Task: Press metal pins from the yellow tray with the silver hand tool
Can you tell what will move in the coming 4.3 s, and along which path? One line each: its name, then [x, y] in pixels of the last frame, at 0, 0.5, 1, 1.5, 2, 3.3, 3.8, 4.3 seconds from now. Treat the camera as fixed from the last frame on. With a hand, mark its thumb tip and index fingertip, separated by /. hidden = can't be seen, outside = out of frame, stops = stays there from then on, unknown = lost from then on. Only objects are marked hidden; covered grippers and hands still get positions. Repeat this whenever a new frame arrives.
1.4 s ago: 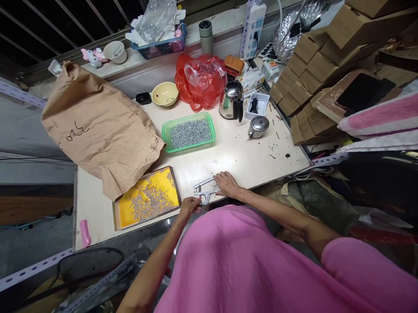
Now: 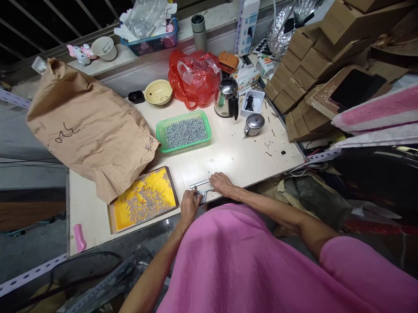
silver hand press tool: [203, 189] [207, 186] [207, 184] [206, 184] [199, 187] [193, 190] [198, 186] [199, 186]
left hand: [200, 195]/[198, 192] [209, 191]/[209, 181] [209, 182]/[208, 182] [208, 187]/[210, 180] [216, 201]/[218, 192] [163, 197]/[168, 197] [175, 194]/[176, 195] [197, 194]/[193, 200]
right hand: [212, 191]/[211, 182] [214, 191]/[212, 180] [214, 178]/[212, 180] [211, 186]/[209, 176] [205, 174]/[203, 175] [199, 193]/[194, 188] [212, 188]/[209, 190] [212, 186]/[209, 188]

